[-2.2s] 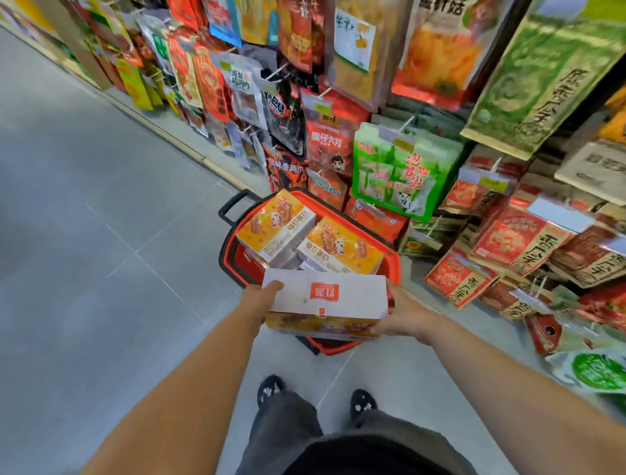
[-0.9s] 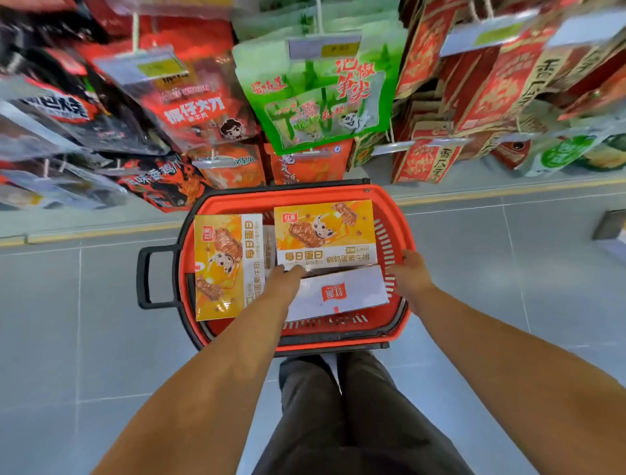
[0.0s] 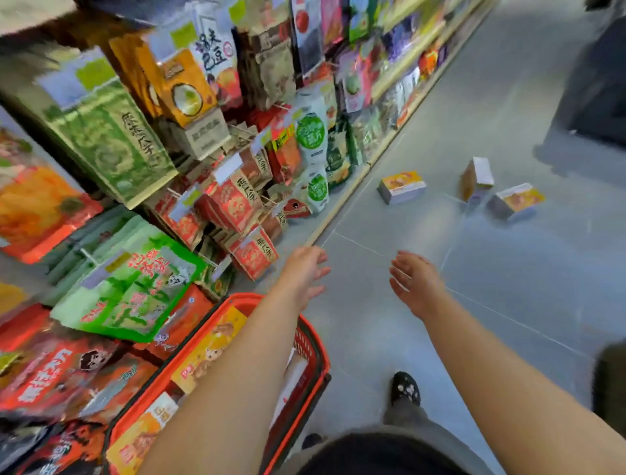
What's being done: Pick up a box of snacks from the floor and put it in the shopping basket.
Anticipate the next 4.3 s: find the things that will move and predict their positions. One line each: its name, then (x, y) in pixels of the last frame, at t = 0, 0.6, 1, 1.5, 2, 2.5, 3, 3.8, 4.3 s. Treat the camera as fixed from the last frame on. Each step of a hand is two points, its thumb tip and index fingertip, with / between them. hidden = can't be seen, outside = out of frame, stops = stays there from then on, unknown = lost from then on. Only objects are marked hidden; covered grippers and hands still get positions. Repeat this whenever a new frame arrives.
yellow and white snack box: (402, 187) (402, 187) (402, 187) (402, 187) (402, 187) (402, 187) (407, 187) (423, 101) (438, 121)
left hand: (326, 253)/(326, 254) (436, 191)/(439, 189) (423, 143)/(427, 144) (437, 113)/(440, 113) (425, 107)/(427, 106) (407, 141)/(410, 136) (396, 174)/(402, 177) (408, 91)/(401, 109) (447, 116)/(443, 138)
right hand: (396, 260)/(397, 253) (503, 206)/(501, 206) (481, 165)/(481, 167) (486, 133)/(488, 132) (466, 108)/(467, 109) (435, 145)/(436, 148) (417, 170)/(418, 181) (431, 68)/(430, 89) (428, 82)/(423, 101)

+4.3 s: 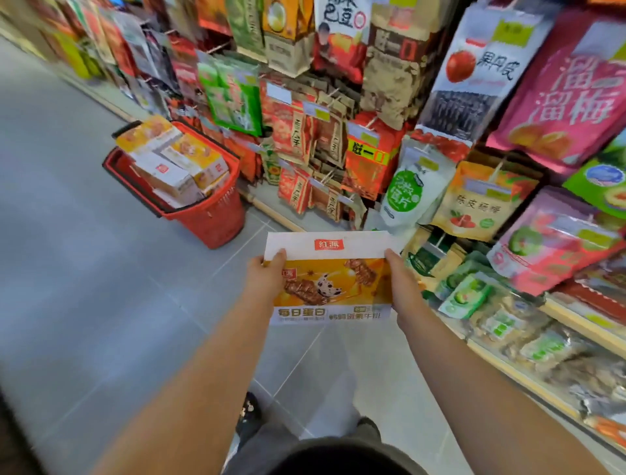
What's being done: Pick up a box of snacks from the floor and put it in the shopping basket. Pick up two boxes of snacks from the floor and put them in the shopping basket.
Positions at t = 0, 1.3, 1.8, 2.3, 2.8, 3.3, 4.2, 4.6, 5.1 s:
yellow and white snack box: (329, 277) (94, 166) (70, 138) (104, 117) (108, 102) (49, 64) hidden hidden hidden
left hand: (281, 249)/(271, 258) (44, 157)/(52, 173) (43, 130)/(45, 142) (94, 132)/(98, 142) (99, 118)/(104, 130) (57, 65)/(56, 69) (51, 231)/(40, 228) (157, 283)/(146, 282) (283, 373)/(276, 375)
right hand: (387, 250)/(375, 262) (112, 125)/(143, 150) (99, 122)/(119, 138) (132, 101)/(143, 115) (123, 106)/(137, 112) (81, 101)/(81, 104) (14, 291)/(16, 297) (111, 349)/(116, 357) (221, 462)/(222, 467)

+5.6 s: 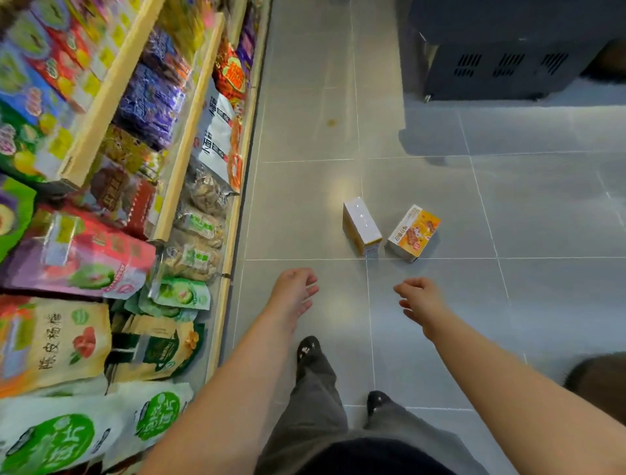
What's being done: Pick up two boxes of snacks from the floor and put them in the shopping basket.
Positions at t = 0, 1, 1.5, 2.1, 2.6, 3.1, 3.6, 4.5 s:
yellow and white snack box: (361, 225) (361, 225) (365, 228) (349, 221) (374, 190) (374, 274) outside outside
left hand: (311, 272)/(315, 274) (342, 176)/(342, 184) (365, 196)/(358, 197) (338, 188)/(338, 193) (363, 138)/(357, 151) (396, 212)/(387, 209) (404, 469)/(399, 456) outside
right hand: (395, 287)/(402, 284) (389, 203)/(392, 215) (382, 236)/(373, 243) (371, 230)/(366, 229) (409, 202)/(396, 201) (385, 318)/(377, 314) outside outside

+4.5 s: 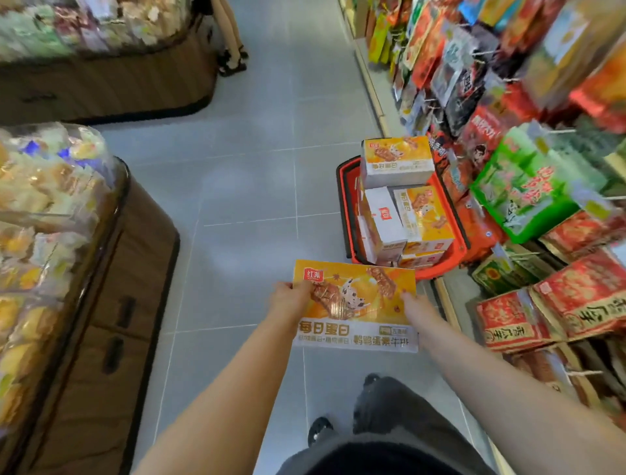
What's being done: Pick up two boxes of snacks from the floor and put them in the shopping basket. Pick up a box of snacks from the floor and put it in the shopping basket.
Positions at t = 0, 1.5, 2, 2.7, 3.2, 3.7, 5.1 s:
yellow and white snack box: (355, 305) (431, 205) stops
left hand: (313, 284)/(311, 291) (437, 166)/(434, 173) (461, 192)/(461, 202) (409, 404)/(405, 404) outside outside outside
right hand: (400, 292)/(395, 299) (436, 192)/(432, 205) (428, 246)/(427, 248) (336, 450)/(335, 447) outside outside outside

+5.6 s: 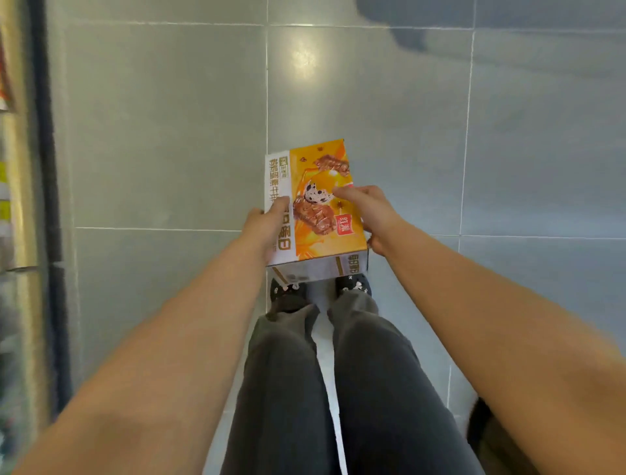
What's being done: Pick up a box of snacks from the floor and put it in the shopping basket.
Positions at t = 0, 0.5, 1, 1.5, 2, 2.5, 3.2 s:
yellow and white snack box: (313, 208) outside hidden hidden hidden outside outside
left hand: (288, 200)/(273, 216) outside unknown
right hand: (332, 195)/(349, 196) outside/(219, 437) unknown

